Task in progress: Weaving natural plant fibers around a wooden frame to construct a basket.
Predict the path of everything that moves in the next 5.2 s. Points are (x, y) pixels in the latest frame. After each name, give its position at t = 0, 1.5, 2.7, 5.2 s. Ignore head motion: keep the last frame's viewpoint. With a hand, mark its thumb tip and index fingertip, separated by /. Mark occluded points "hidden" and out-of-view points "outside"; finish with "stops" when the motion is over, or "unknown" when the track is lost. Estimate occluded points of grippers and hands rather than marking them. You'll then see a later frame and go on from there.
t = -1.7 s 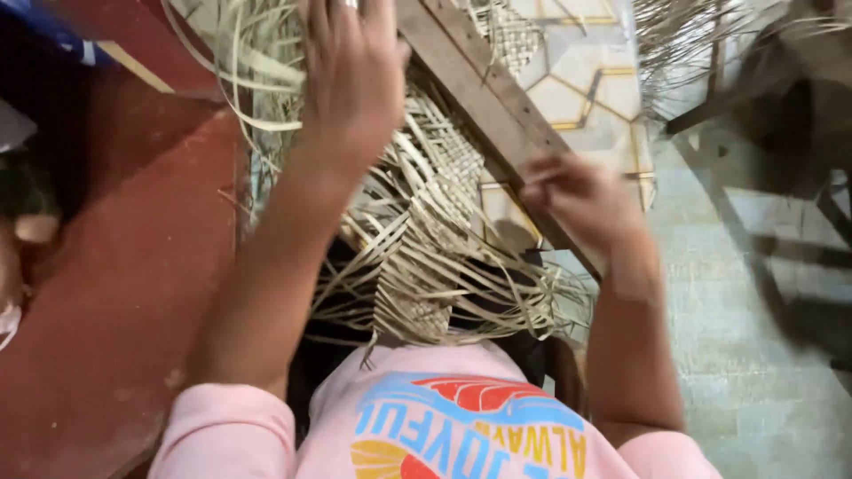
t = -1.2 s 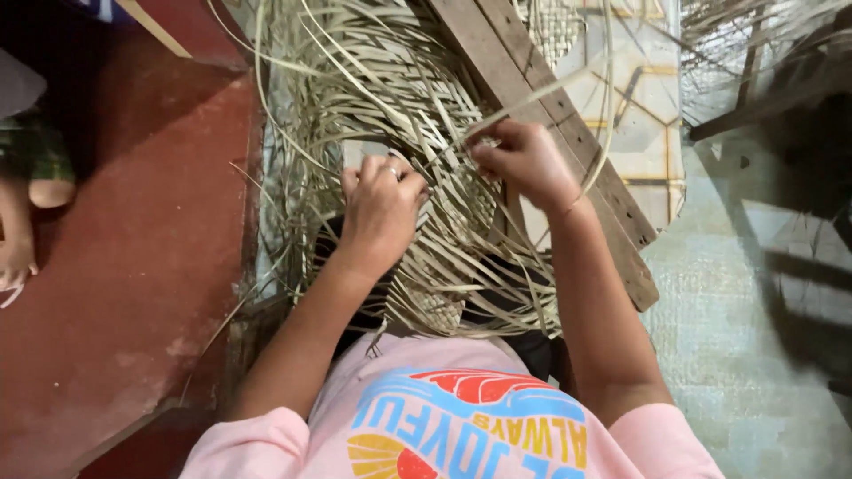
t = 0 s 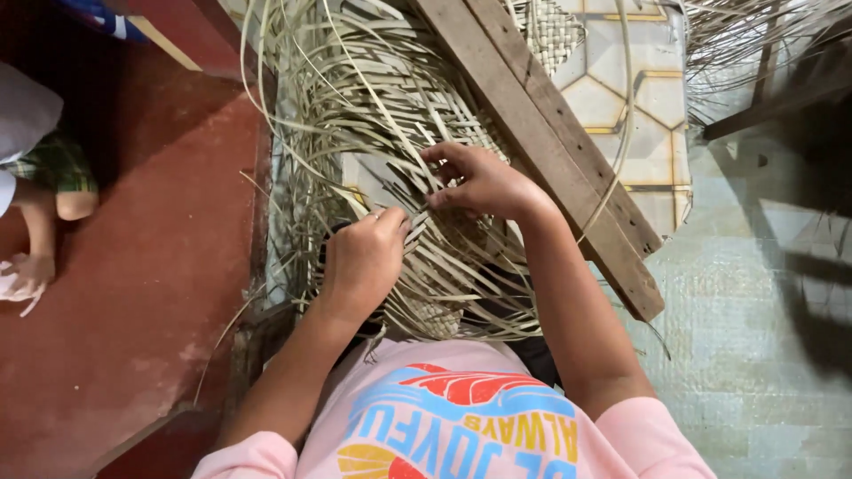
partly woven palm-strip piece: (446, 186) (404, 211) (422, 204) (448, 214)
left hand: (405, 225)/(400, 230) (344, 277)/(346, 265) (398, 212)/(386, 203) (400, 309)/(404, 293)
right hand: (430, 200)/(422, 159) (406, 252)/(402, 245) (410, 213)/(408, 198) unknown

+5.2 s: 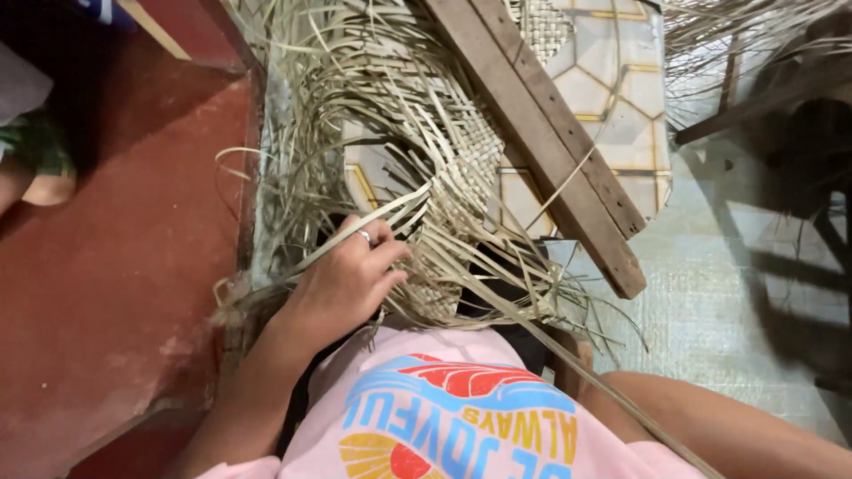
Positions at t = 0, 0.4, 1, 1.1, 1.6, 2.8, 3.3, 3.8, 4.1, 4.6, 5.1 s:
partly woven palm-strip piece: (455, 180) (446, 185) (441, 179) (441, 181) (438, 178) (442, 182) (438, 183) (434, 178) (427, 188) (437, 190) (440, 186)
left hand: (407, 274)/(411, 258) (411, 249)/(398, 242) (381, 237)/(387, 230) (385, 237)/(392, 230) (389, 241)/(393, 233) (368, 262)/(363, 265) (269, 180)/(287, 177) outside (266, 259)/(268, 252) (408, 247)/(399, 244) (403, 247)/(401, 251)

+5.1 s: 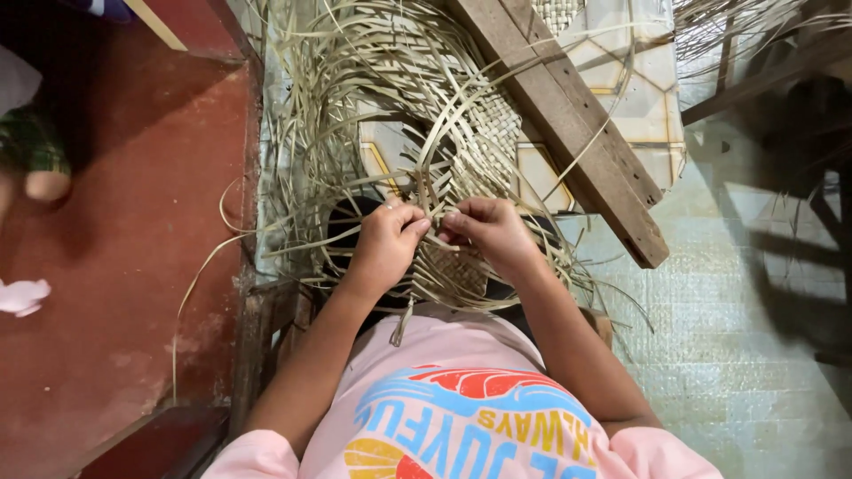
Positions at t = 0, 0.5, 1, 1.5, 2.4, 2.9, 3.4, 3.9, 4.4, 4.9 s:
partly woven palm-strip piece: (466, 157) (475, 150) (474, 152) (475, 150) (484, 142) stops
left hand: (428, 221)/(426, 225) (434, 219)/(430, 229) (421, 219)/(418, 231) (437, 211)/(437, 220) (439, 213)/(447, 221) (440, 211)/(446, 220) (422, 210)/(425, 211) (441, 206)/(436, 208) (436, 209)/(442, 202) (439, 201)/(441, 201)
right hand: (442, 218)/(444, 223) (458, 213)/(459, 201) (427, 198)/(430, 193) (466, 230)/(469, 228) (450, 209)/(449, 207) (460, 236)/(459, 233) (456, 240)/(459, 236) (479, 204)/(478, 203) (457, 213)/(459, 217) (468, 185)/(475, 178)

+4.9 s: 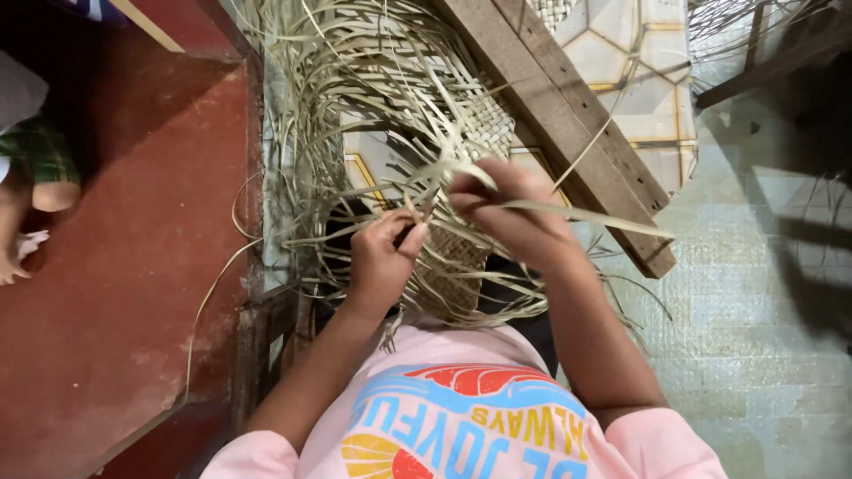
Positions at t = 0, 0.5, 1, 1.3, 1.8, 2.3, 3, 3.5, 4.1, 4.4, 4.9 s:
left hand: (421, 220)/(423, 220) (427, 223)/(432, 219) (428, 214)/(436, 212) (432, 227)/(431, 228) (433, 217)/(408, 246) (426, 214)/(420, 211) (209, 0)/(167, 12) (377, 242)/(371, 229) (376, 254)/(391, 254) (392, 237)/(391, 211) (388, 243)/(376, 233)
right hand: (446, 206)/(454, 199) (449, 252)/(460, 256) (455, 245)/(462, 238) (442, 207)/(444, 209) (543, 233)/(580, 242) (533, 441)/(535, 429) (441, 246)/(450, 255) (426, 205)/(414, 193) (433, 200)/(426, 203) (426, 199)/(425, 199) (424, 215)/(420, 219)

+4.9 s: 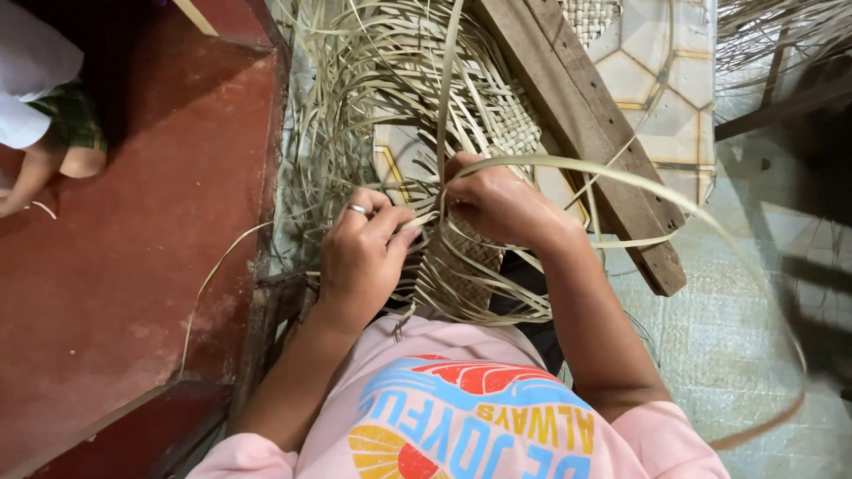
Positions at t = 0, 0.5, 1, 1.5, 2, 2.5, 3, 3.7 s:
left hand: (417, 231)/(407, 219) (444, 247)/(451, 225) (355, 270)/(370, 257) (63, 386)/(67, 385) (439, 225)/(416, 201) (215, 178)/(211, 194) (446, 225)/(432, 218) (441, 220)/(439, 227)
right hand: (452, 208)/(448, 211) (450, 214)/(458, 215) (447, 221)/(449, 223) (446, 213)/(442, 211) (442, 201)/(441, 195) (541, 149)/(556, 136) (475, 220)/(470, 210) (470, 220)/(476, 236)

